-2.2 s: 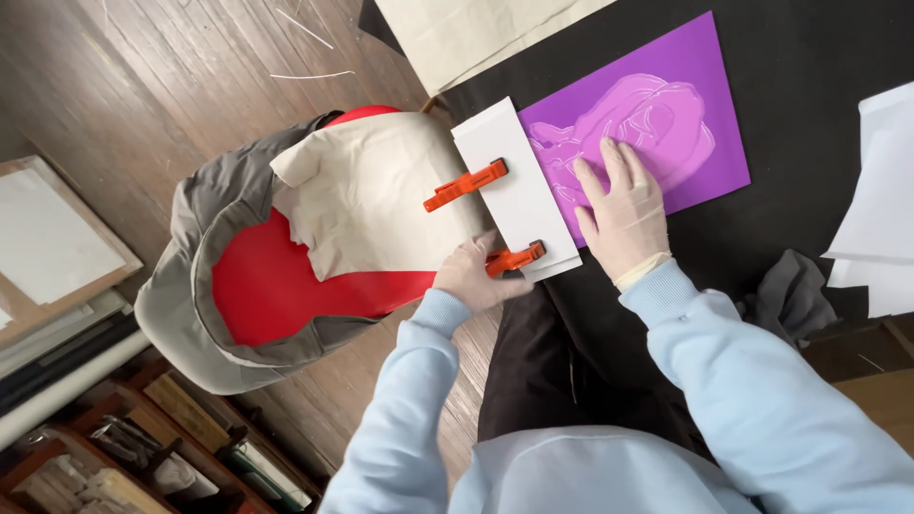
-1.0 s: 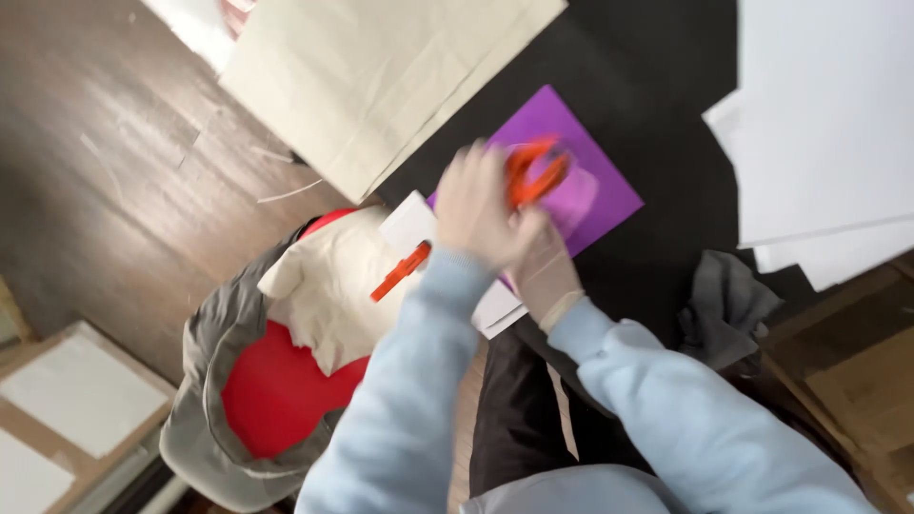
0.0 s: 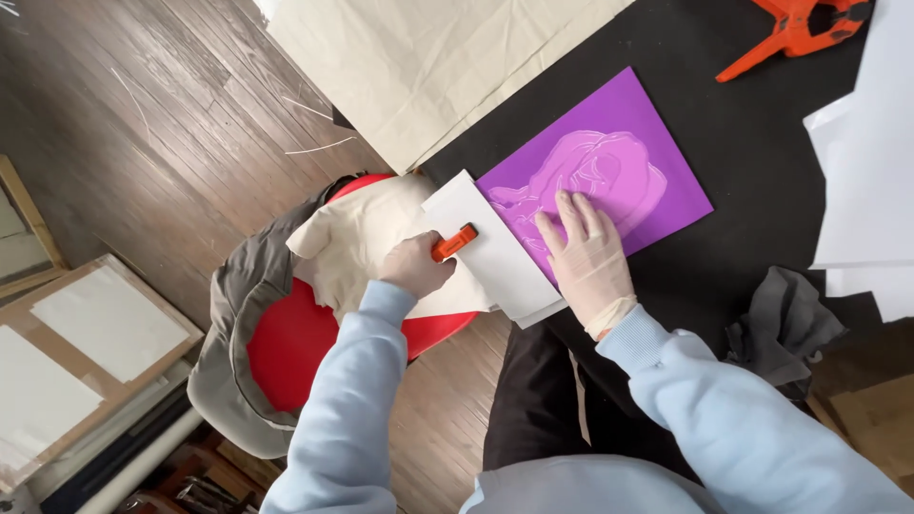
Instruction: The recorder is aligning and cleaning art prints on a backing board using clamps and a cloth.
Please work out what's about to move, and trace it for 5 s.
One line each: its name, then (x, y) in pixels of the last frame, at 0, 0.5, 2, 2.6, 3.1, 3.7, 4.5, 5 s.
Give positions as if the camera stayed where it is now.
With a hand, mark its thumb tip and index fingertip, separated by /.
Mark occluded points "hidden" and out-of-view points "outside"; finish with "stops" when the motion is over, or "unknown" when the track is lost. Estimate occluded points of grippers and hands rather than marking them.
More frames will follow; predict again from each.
orange spring clamp: (454, 243) (401, 213) hidden hidden hidden outside stops
white card strip: (493, 250) (493, 250) (492, 258) (482, 288) (462, 334) (571, 95) outside hidden
white card strip: (543, 314) (543, 314) (543, 314) (568, 307) (476, 294) outside outside hidden
left hand: (455, 267)/(444, 250) (419, 230)/(402, 196) (476, 257)/(487, 244) (453, 286)/(467, 263) (431, 333)/(444, 304) (552, 99)/(499, 53) unknown
right hand: (548, 247)/(543, 208) (563, 247)/(550, 207) (541, 273)/(518, 248) (568, 328)/(559, 320) (530, 363)/(523, 367) (628, 217)/(660, 142) outside (638, 11)/outside

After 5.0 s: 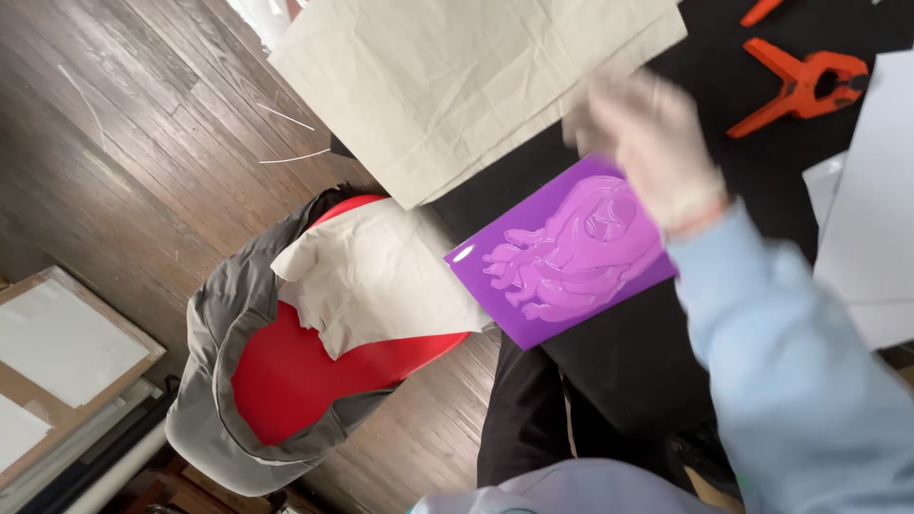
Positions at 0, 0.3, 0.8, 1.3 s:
left hand: outside/(650, 493) (427, 392)/(422, 393) (479, 337)/(495, 319) (483, 340)/(504, 314)
right hand: (611, 108)/(595, 93) (617, 318)/(606, 297) (541, 363)/(539, 337) (512, 356)/(510, 311)

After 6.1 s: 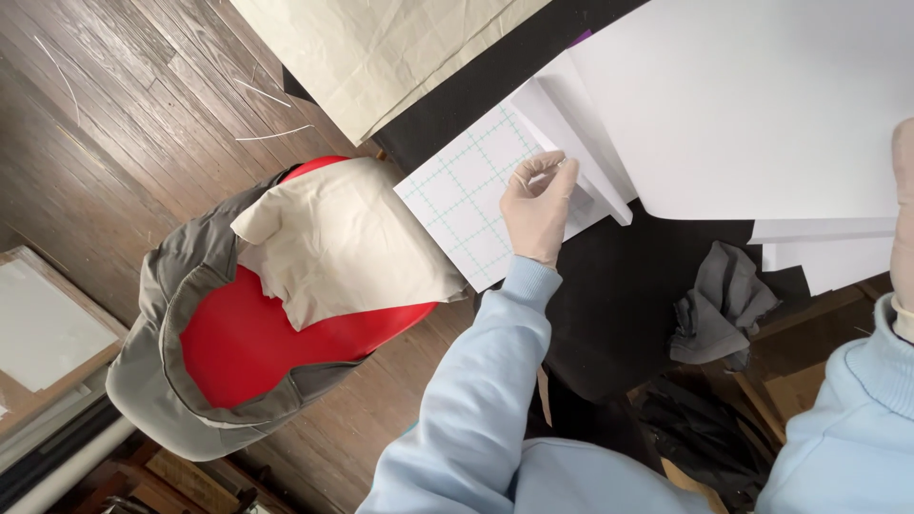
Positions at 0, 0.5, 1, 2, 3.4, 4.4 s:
large white sheet: hidden hidden (720, 113) (671, 124) (676, 135) (671, 137)
left hand: (568, 163)/(561, 157) (552, 167)/(541, 178) (494, 187)/(486, 196) (478, 204)/(473, 209) (493, 197)/(444, 186) (456, 218)/(447, 219)

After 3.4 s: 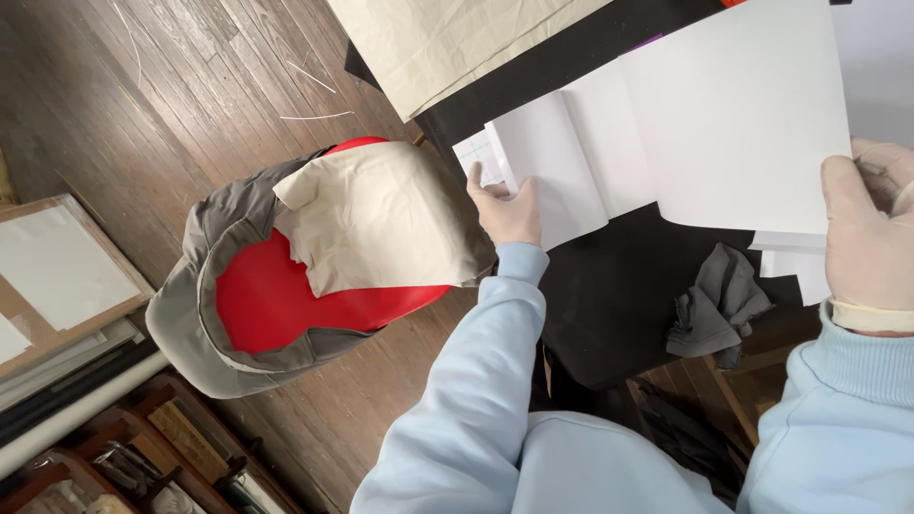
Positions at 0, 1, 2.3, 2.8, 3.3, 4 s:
glossy backing paper with grid: (543, 171) (523, 186) (519, 198) (524, 194) (519, 197) (511, 195)
large white sheet: (721, 126) (716, 128) (705, 126) stops
left hand: (533, 181)/(487, 167) (491, 201)/(482, 202) (498, 197)/(474, 190) (495, 194)/(510, 159) (505, 221)/(502, 186) (519, 231)/(493, 171)
right hand: (835, 164)/(841, 147) (825, 167)/(830, 151) (814, 165)/(809, 156) (810, 159)/(803, 151) stops

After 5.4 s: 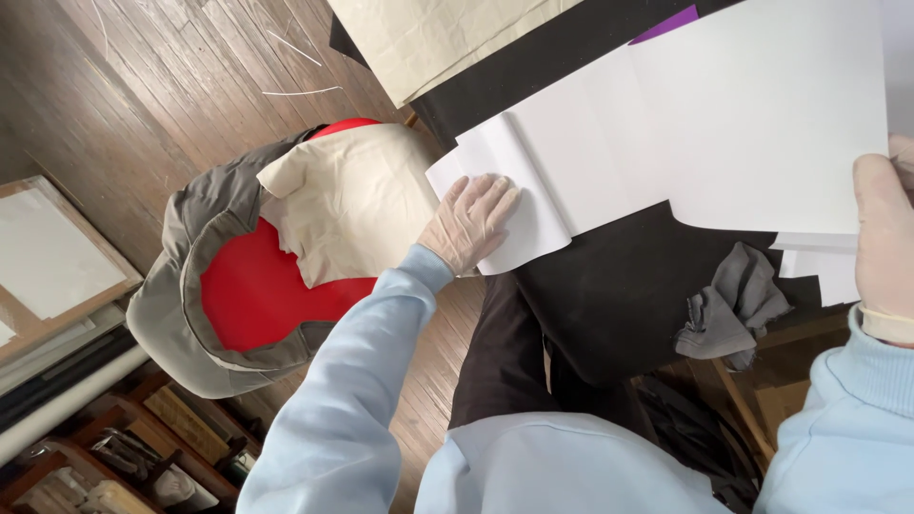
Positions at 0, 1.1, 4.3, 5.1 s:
glossy backing paper with grid: (511, 197) (502, 198) (475, 262) (432, 306)
large white sheet: (743, 120) (745, 124) (754, 121) (767, 99)
left hand: (500, 235)/(513, 188) (496, 237)/(512, 187) (428, 270)/(432, 254) (358, 317)/(368, 302)
right hand: (867, 160)/(856, 146) (873, 165)/(865, 148) (913, 152)/(899, 137) (870, 143)/(881, 125)

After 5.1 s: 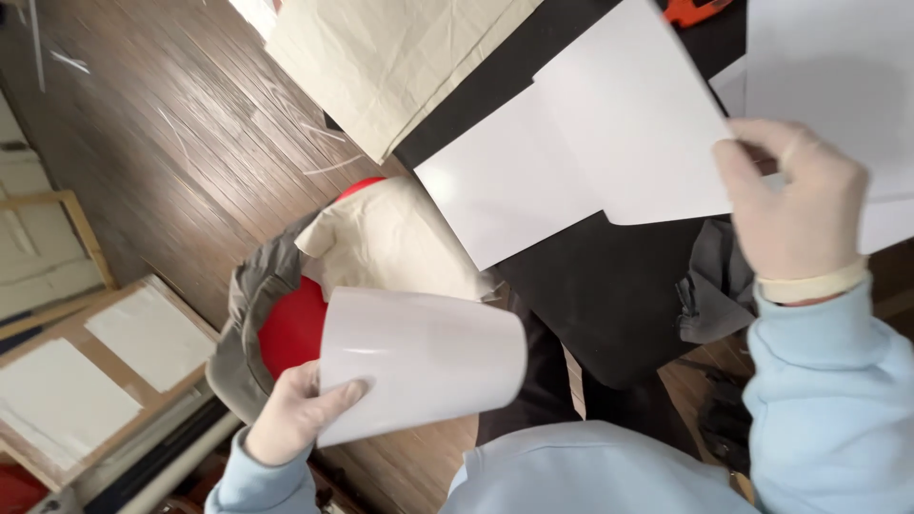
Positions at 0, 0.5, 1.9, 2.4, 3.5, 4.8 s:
glossy backing paper with grid: (421, 361) (751, 63) (675, 101) (707, 80) (688, 113) (637, 126)
dark gray cleaning cloth: (714, 283) (714, 283) (714, 283) (714, 283) (714, 283) (740, 127)
right hand: (726, 144)/(733, 125) (620, 205)/(631, 169) (663, 216)/(672, 185) (655, 212)/(666, 169) (654, 222)/(670, 186) (793, 140)/(809, 85)

